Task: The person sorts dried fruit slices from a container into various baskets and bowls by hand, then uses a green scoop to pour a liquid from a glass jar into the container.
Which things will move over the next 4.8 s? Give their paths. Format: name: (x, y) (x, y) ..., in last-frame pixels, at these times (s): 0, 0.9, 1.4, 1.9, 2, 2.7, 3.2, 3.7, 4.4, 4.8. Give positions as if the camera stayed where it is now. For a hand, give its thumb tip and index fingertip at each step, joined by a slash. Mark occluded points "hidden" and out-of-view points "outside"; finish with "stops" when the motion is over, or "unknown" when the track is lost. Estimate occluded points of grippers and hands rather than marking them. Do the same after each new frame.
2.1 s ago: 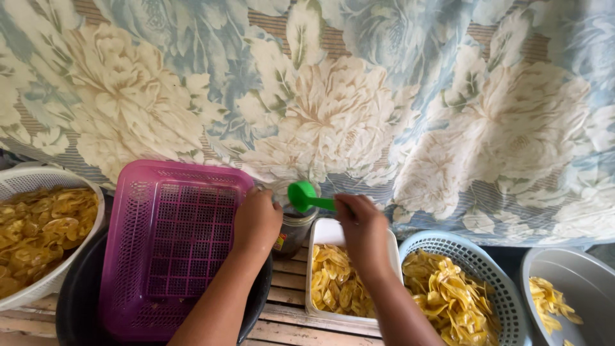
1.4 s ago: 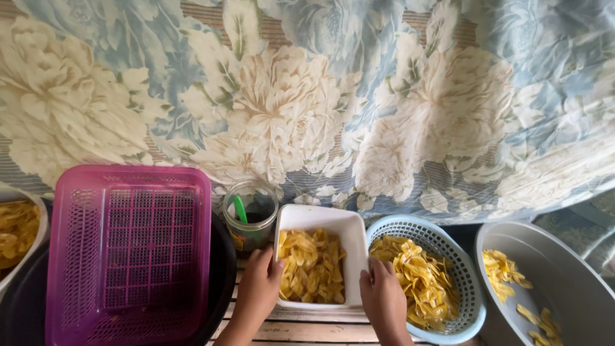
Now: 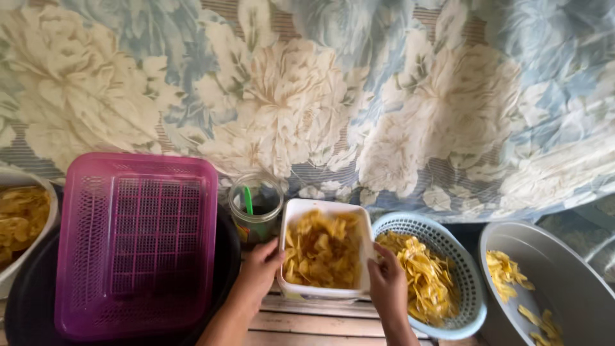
right hand: (374, 272)/(379, 253) (373, 266)/(378, 243) (373, 270)/(376, 249) (374, 267)/(377, 246) (376, 278)/(383, 255) (374, 282)/(380, 262) (373, 279)/(378, 257) (376, 270)/(382, 248) (378, 275)/(384, 250) (376, 286)/(382, 262)

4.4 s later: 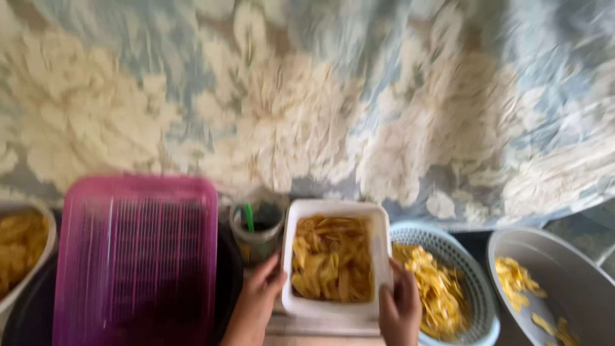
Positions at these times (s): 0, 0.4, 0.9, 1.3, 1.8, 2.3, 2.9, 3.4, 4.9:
left hand: (285, 266)/(284, 249) (284, 276)/(283, 260) (286, 281)/(287, 264) (283, 278)/(282, 261) (284, 278)/(282, 262) (285, 276)/(286, 262) (281, 270)/(279, 251) (284, 272)/(282, 255) (287, 274)/(285, 258)
right hand: (383, 286)/(388, 260) (381, 297)/(386, 273) (383, 298)/(388, 274) (377, 281)/(377, 258) (380, 287)/(383, 263) (381, 293)/(385, 269) (376, 282)/(382, 256) stops

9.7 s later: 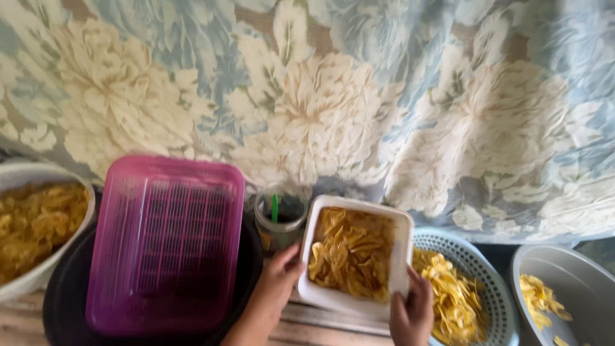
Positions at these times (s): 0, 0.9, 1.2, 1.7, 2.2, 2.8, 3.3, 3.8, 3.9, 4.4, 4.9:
left hand: (307, 263)/(305, 243) (301, 258)/(299, 240) (303, 267)/(302, 250) (302, 269)/(301, 252) (302, 272)/(301, 255) (304, 263)/(303, 246) (303, 267)/(304, 248) (299, 267)/(300, 250) (302, 269)/(303, 252) (303, 264)/(305, 243) (302, 271)/(302, 251)
right hand: (397, 284)/(404, 260) (395, 288)/(405, 265) (392, 286)/(401, 261) (392, 286)/(397, 262) (393, 289)/(399, 264) (399, 299)/(407, 274) (397, 303)/(407, 276) (396, 299)/(404, 274) (393, 289)/(400, 264) (396, 287)/(403, 262) (393, 293)/(402, 268)

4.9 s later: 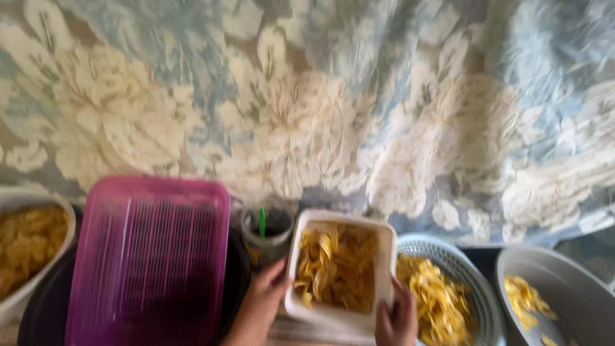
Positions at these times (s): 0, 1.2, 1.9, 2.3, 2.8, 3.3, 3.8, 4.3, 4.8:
left hand: (292, 279)/(291, 260) (289, 276)/(287, 259) (290, 267)/(289, 249) (291, 277)/(288, 260) (287, 285)/(286, 270) (288, 281)/(289, 267) (285, 285)/(283, 270) (285, 283)/(285, 267) (288, 280)/(291, 264)
right hand: (380, 293)/(386, 268) (382, 293)/(391, 270) (384, 288)/(390, 261) (385, 300)/(391, 274) (383, 307)/(389, 284) (383, 310)/(389, 286) (380, 313)/(387, 289) (381, 309)/(387, 285) (382, 306)/(388, 285)

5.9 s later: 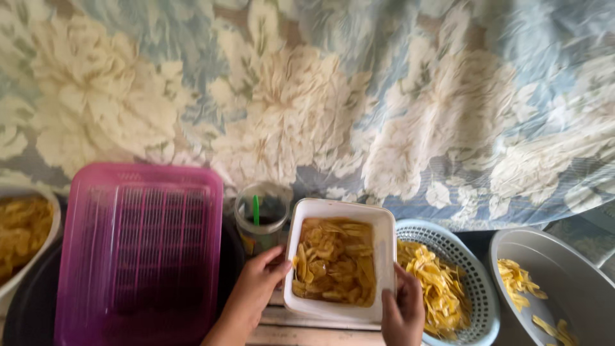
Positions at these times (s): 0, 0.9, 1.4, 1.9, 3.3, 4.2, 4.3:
white square container of fruit slices: (340, 260) (328, 268) (329, 268) (331, 265) (334, 262) (339, 264) (341, 258)
left hand: (289, 256)/(290, 244) (284, 275)/(283, 260) (285, 277)/(284, 262) (286, 271)/(285, 257) (285, 271)/(285, 254) (288, 262)/(286, 246) (288, 267)/(288, 252)
right hand: (384, 286)/(391, 261) (379, 302)/(384, 276) (381, 302)/(385, 277) (382, 301)/(387, 273) (375, 287)/(380, 261) (383, 292)/(392, 268) (380, 290)/(388, 267)

